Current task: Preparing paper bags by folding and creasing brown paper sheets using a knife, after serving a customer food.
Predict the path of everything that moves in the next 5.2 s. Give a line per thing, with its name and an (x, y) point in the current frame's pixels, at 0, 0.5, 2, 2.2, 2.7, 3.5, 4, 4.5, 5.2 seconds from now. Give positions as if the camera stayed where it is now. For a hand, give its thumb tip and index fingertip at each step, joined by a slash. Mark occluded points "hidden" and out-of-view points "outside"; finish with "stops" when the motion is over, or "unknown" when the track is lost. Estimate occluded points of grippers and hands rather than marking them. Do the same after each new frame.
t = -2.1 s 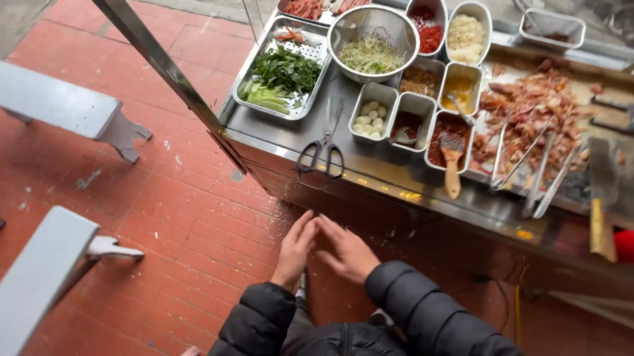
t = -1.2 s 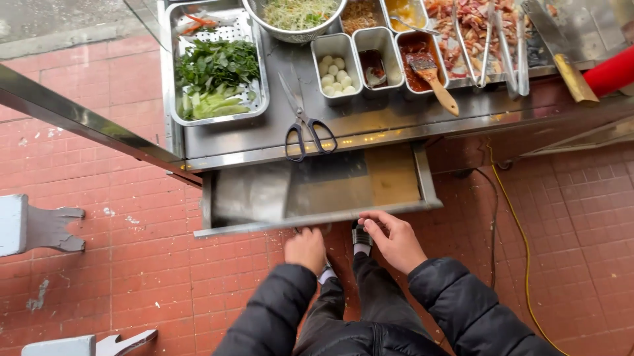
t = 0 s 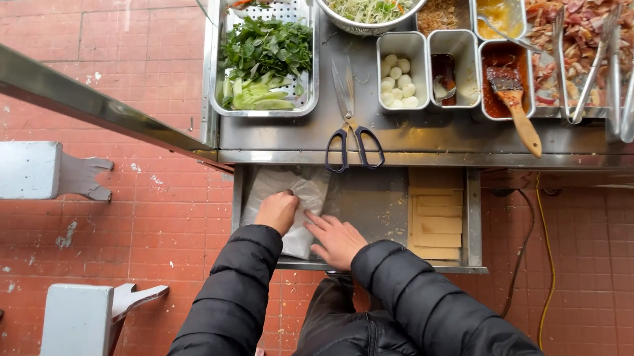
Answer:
clear plastic bag: (287, 208) (316, 237) (390, 250) (407, 261) (413, 237) (391, 213) (371, 209) (370, 192) (377, 184)
brown paper bag: hidden hidden hidden hidden hidden hidden hidden (432, 196) (481, 193)
left hand: (292, 208)/(290, 209) (268, 222)/(283, 226) (386, 271)/(362, 269) (438, 294)/(400, 278) (393, 262)/(373, 201) (345, 224)/(362, 180) (380, 216)/(379, 211) (370, 195)/(371, 180) (425, 224)/(428, 197)
right hand: (313, 247)/(306, 226) (331, 256)/(298, 220) (396, 251)/(399, 246) (392, 249)/(390, 253) (451, 200)/(451, 206) (434, 203)/(437, 190) (409, 211)/(418, 202) (431, 206)/(428, 181) (505, 218)/(501, 211)

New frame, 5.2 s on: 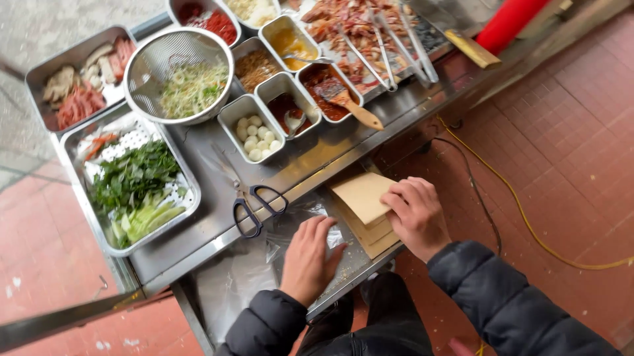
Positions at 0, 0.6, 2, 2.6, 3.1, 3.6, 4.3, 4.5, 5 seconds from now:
brown paper bag: (365, 196) outside outside outside outside outside outside outside outside
left hand: (346, 245)/(333, 222) outside outside outside outside outside outside outside outside
right hand: (394, 202)/(385, 201) outside outside outside outside outside outside outside outside

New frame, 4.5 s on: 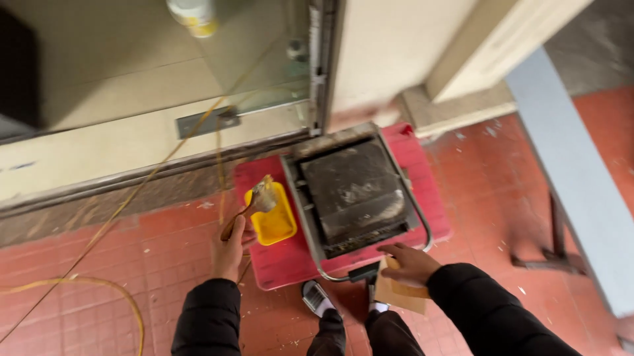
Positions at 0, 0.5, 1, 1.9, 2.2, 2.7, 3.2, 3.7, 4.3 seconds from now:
brown paper bag: (401, 288) (406, 283) (408, 276) (386, 101) (385, 99) (387, 94) (386, 99) (436, 216) (413, 289)
dark-handled butter brush: (251, 206) (252, 224) (264, 293) (336, 178) (347, 194) (338, 166) (337, 192) (270, 237) (280, 229)
sandwich press lid with black handle: (354, 193) (354, 193) (352, 189) (328, 108) (331, 106) (332, 104) (332, 107) (353, 163) (354, 188)
left hand: (242, 214)/(253, 224) (219, 277)/(239, 254) (258, 343)/(269, 322) (345, 192)/(344, 185) (345, 195)/(356, 188) (343, 177)/(342, 183) (345, 200)/(344, 187) (278, 253)/(281, 238) (286, 252)/(284, 237)
right hand: (382, 273)/(377, 247) (384, 274)/(374, 255) (385, 265)/(391, 256) (359, 78)/(378, 64) (357, 75)/(379, 61) (361, 71)/(381, 62) (359, 77)/(385, 79) (403, 199)/(414, 203) (392, 285)/(392, 258)

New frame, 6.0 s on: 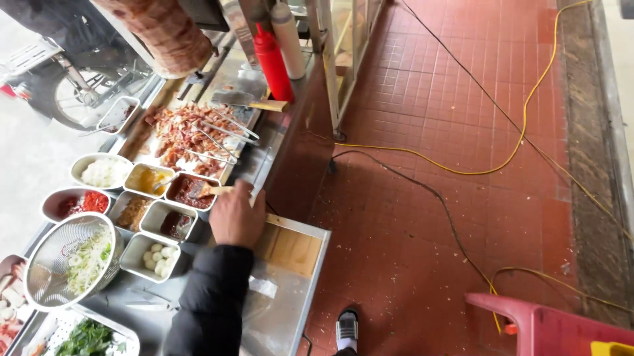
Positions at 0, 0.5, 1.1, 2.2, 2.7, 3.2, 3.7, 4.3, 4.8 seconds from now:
slotted metal tongs: (218, 148) (217, 129) (304, 145) outside outside outside outside outside outside
left hand: (262, 196)/(250, 191) (228, 140)/(193, 133) (306, 175)/(276, 142) outside outside outside outside outside outside

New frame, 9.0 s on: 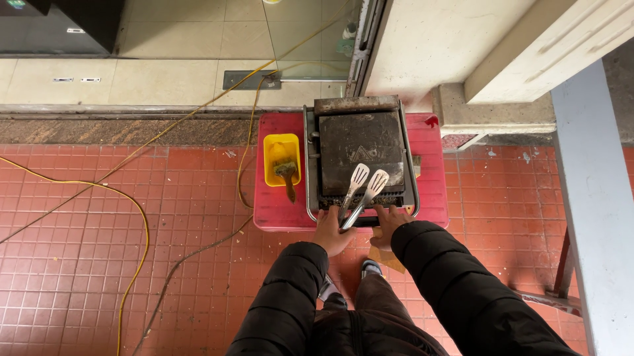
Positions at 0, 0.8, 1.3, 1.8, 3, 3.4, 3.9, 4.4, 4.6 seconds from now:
brown paper bag: (386, 257) (386, 257) (385, 256) (386, 256) (387, 258) (387, 257) (385, 252) (423, 137) (428, 80)
sandwich press lid with black handle: (361, 153) (361, 154) (360, 153) (361, 153) (362, 156) (362, 155) (360, 155) (358, 113) (366, 99)
slotted metal tongs: (360, 197) (358, 196) (357, 197) (358, 197) (360, 198) (334, 197) (282, 265) (327, 217) (331, 211)
left hand: (356, 231)/(345, 219) (354, 230)/(343, 218) (354, 230)/(343, 218) (353, 230)/(343, 219) (355, 230)/(345, 219) (339, 232)/(327, 218) (285, 282)/(284, 289) (327, 239)/(328, 248) (329, 230)/(329, 244)
right hand: (370, 241)/(376, 207) (370, 241)/(375, 208) (369, 241)/(374, 208) (369, 241)/(374, 208) (371, 242)/(375, 209) (372, 243)/(375, 210) (368, 238)/(377, 222) (395, 120)/(402, 139) (392, 67)/(418, 66)

